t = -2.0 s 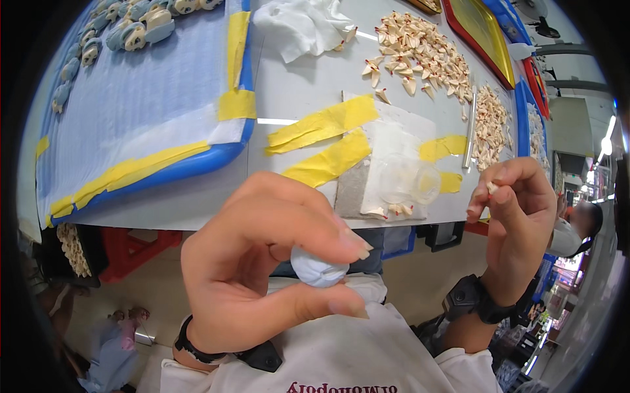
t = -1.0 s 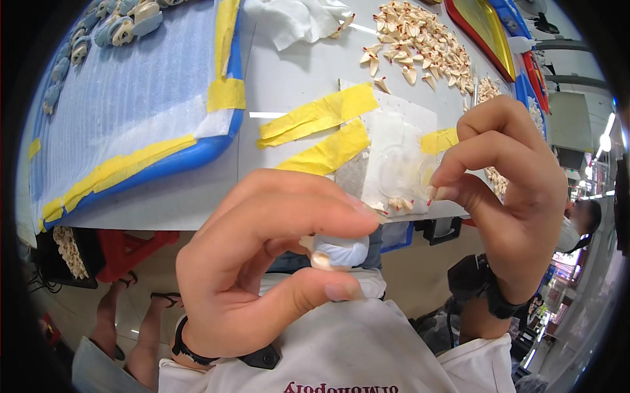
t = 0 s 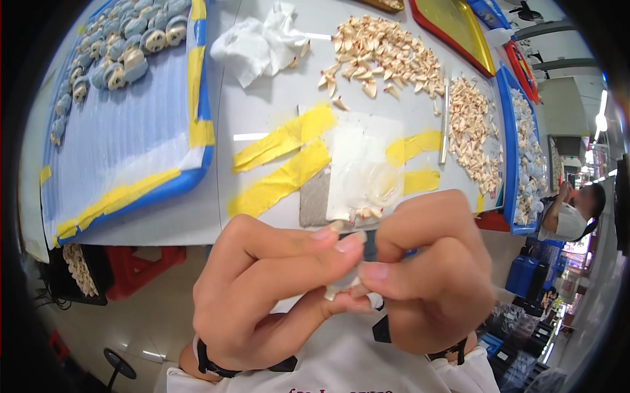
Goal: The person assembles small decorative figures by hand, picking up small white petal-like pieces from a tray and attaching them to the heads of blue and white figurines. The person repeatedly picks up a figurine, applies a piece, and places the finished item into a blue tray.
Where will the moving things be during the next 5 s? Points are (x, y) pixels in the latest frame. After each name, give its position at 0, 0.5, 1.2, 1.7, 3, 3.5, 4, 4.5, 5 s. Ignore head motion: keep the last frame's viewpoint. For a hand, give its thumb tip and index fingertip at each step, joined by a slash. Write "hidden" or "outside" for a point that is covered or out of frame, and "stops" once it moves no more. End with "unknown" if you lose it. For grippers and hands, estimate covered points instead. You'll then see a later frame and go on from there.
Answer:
blue-haired figurine head: (345, 278) (324, 261) (305, 271) (291, 264) (305, 263) (336, 265) (339, 289) (473, 232) (547, 180)
small cream red-tipped ear piece: (358, 289) (338, 273) (320, 284) (303, 280) hidden (308, 267) hidden hidden hidden
small cream red-tipped ear piece: hidden hidden hidden (479, 212) (392, 189) (375, 190) (355, 283) hidden hidden
left hand: (356, 301)/(334, 256) (342, 289)/(322, 233) (323, 296)/(306, 244) (319, 307)/(292, 229) (330, 313)/(295, 236) (362, 304)/(310, 208) (363, 341)/(316, 249) (369, 295)/(353, 253) (106, 120)/(109, 70)
right hand: (364, 268)/(375, 278) (405, 101)/(407, 91) (411, 100)/(409, 90) (489, 206)/(493, 189) (421, 193)/(425, 190) (408, 193)/(416, 185) (366, 282)/(384, 275) (485, 240)/(488, 194) (539, 179)/(541, 163)

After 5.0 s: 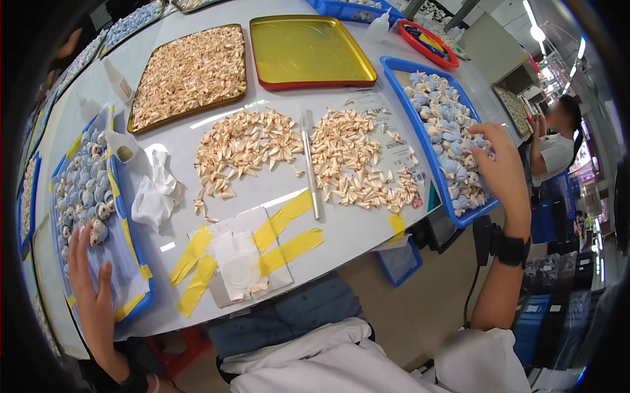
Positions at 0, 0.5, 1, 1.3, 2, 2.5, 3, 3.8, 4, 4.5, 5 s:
blue-haired figurine head: (97, 232) (111, 260) (124, 318) (201, 338) (187, 324) (189, 328) (214, 344) (181, 328) (173, 331) (193, 338) (188, 336)
small cream red-tipped ear piece: hidden hidden (417, 192) (364, 253) (258, 270) (246, 329) (232, 343) (196, 332) (183, 333) (189, 334) (195, 335)
small cream red-tipped ear piece: hidden hidden hidden hidden hidden hidden hidden hidden (292, 161) (323, 254) (260, 263)
left hand: (101, 265)/(88, 234) (113, 268)/(107, 250) (131, 335)/(118, 315) (224, 362)/(198, 319) (219, 351)/(202, 307) (227, 365)/(206, 312) (259, 362)/(217, 330) (224, 349)/(190, 311) (214, 352)/(183, 311) (227, 361)/(209, 332) (219, 357)/(202, 319)
right hand: (471, 152)/(466, 134) (402, 167)/(402, 164) (423, 198)/(417, 183) (363, 260)/(362, 240) (276, 257)/(262, 255) (246, 322)/(242, 308) (238, 332)/(229, 331) (276, 160)/(270, 152) (299, 160)/(301, 150) (323, 258)/(322, 242) (284, 255)/(266, 255)

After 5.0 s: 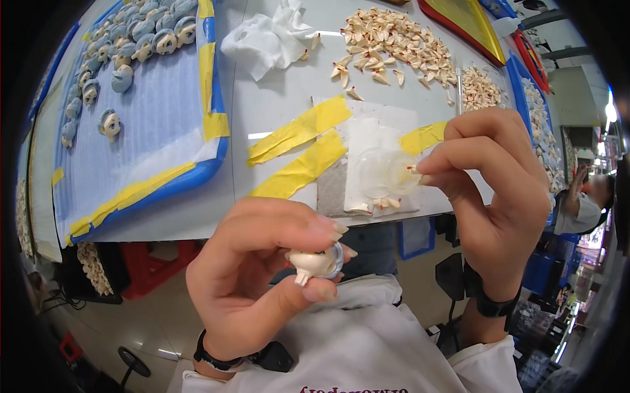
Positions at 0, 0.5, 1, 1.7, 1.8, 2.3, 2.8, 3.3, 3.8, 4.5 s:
blue-haired figurine head: (317, 261) (331, 246) (349, 253) (370, 264) (395, 268) (549, 165) hidden hidden hidden hidden
blue-haired figurine head: (109, 124) (109, 124) (109, 124) (109, 124) (109, 124) (109, 124) (109, 124) (117, 134) (192, 209) (241, 237)
translucent glue bottle: outside outside outside outside outside outside outside (487, 14) (478, 152) (481, 166)
small cream red-tipped ear piece: (289, 257) (303, 244) (322, 256) (348, 271) hidden hidden hidden hidden hidden hidden
small cream red-tipped ear piece: (413, 172) (399, 181) (416, 226) (395, 265) (411, 267) hidden hidden hidden hidden hidden
left hand: (345, 305)/(307, 230) (358, 280)/(321, 219) (383, 302)/(333, 214) (390, 293)/(378, 241) (389, 284)/(397, 254) (95, 163)/(83, 126) (111, 165)/(101, 132) (128, 144)/(117, 118) (225, 239)/(182, 174) (270, 263)/(235, 212)
right hand: (445, 174)/(445, 163) (435, 176)/(440, 171) (407, 235)/(432, 216) (389, 314)/(413, 240) (380, 322)/(396, 223) (548, 174)/(548, 158) outside (490, 28)/(461, 10) (504, 167)/(483, 123) (477, 175)/(490, 133)

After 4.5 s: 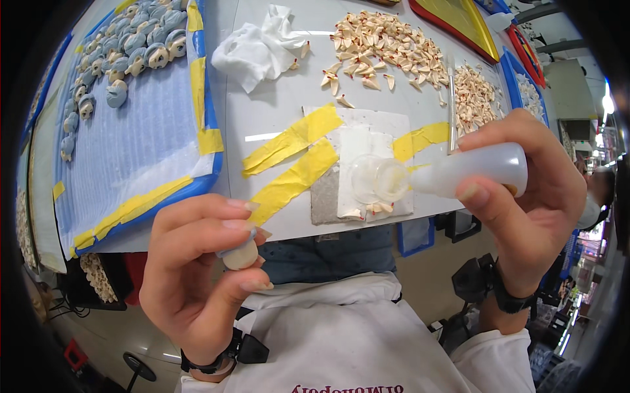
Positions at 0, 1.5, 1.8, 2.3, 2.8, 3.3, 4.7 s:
blue-haired figurine head: (238, 249) (261, 256) (266, 262) (299, 259) (316, 260) (324, 254) (359, 255)
translucent glue bottle: (471, 172) outside stops
small cream red-tipped ear piece: hidden hidden (485, 110) (497, 183) (457, 170) (396, 179) hidden
left hand: (267, 272)/(231, 226) (275, 277)/(250, 250) (290, 282)/(269, 253) (324, 297)/(281, 239) (325, 295)/(318, 235) (343, 297)/(319, 222) (359, 264)/(359, 252)
right hand: (465, 183)/(479, 139) (483, 126)/(483, 113) (493, 114)/(495, 105) (496, 189)/(502, 176) (463, 174)/(477, 156) (419, 180)/(425, 160) (386, 249)/(404, 253)

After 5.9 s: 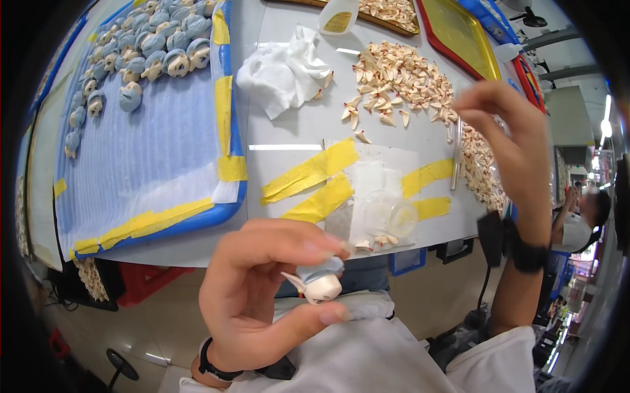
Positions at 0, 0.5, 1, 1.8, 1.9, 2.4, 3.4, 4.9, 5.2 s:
blue-haired figurine head: (320, 280) (347, 298) (361, 294) (362, 292) (379, 296) (544, 200) hidden hidden hidden
blue-haired figurine head: (130, 96) (130, 96) (130, 96) (130, 96) (130, 96) (130, 96) (325, 306) (368, 287) (370, 305)
small cream red-tipped ear piece: (294, 282) (315, 290) (336, 298) (338, 299) hidden hidden hidden hidden hidden
small cream red-tipped ear piece: hidden (456, 213) (411, 216) (386, 295) (401, 294) hidden hidden hidden hidden
small cream red-tipped ear piece: hidden hidden hidden hidden hidden hidden hidden (437, 294) (398, 318)
left hand: (359, 318)/(312, 255) (358, 354)/(330, 289) (382, 334)/(349, 255) (380, 327)/(355, 265) (388, 313)/(391, 275) (118, 126)/(118, 78) (339, 335)/(321, 279) (379, 331)/(371, 266) (383, 337)/(378, 287)
right hand: (470, 122)/(474, 114) (454, 219)/(470, 206) (439, 216)/(447, 214) (389, 321)/(418, 274) (389, 339)/(421, 254) (543, 200)/(543, 187) (509, 237)/(516, 221) (426, 291)/(461, 282) (390, 314)/(419, 308)

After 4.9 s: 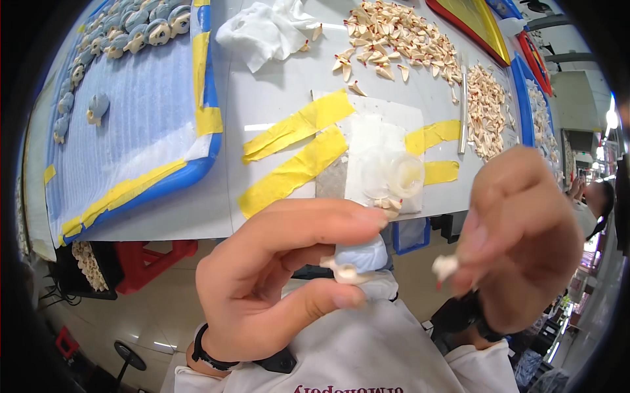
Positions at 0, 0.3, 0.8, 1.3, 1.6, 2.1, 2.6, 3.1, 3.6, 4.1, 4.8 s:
blue-haired figurine head: (358, 259) (363, 282) (363, 288) (318, 261) (332, 263) (338, 271) (356, 258) (354, 270) (508, 194) (553, 185) hidden
blue-haired figurine head: (97, 108) (97, 108) (97, 108) (97, 108) (97, 108) (97, 108) (97, 108) (97, 108) (97, 108) (97, 108) (102, 196)
small cream red-tipped ear piece: (445, 267) (396, 298) (385, 288) (292, 264) (298, 266) (311, 269) (329, 260) (329, 280) hidden hidden hidden
small cream red-tipped ear piece: hidden hidden hidden hidden (492, 162) (413, 166) (440, 209) (373, 266) hidden hidden hidden
left hand: (373, 315)/(360, 234) (380, 321)/(372, 260) (369, 304)/(354, 256) (365, 321)/(309, 227) (359, 322)/(324, 255) (380, 317)/(336, 232) (388, 304)/(334, 205) (381, 332)/(339, 235) (335, 260)/(284, 187) (103, 132)/(106, 90) (124, 219)/(99, 176)
right hand: (431, 264)/(475, 251) (387, 294)/(423, 285) (448, 233)/(480, 236) (432, 79)/(431, 72) (507, 158)/(506, 140) (438, 173)/(442, 164) (440, 221)/(460, 202) (381, 271)/(403, 264) (513, 211)/(519, 163) (557, 187)/(560, 174) (503, 141)/(507, 139)

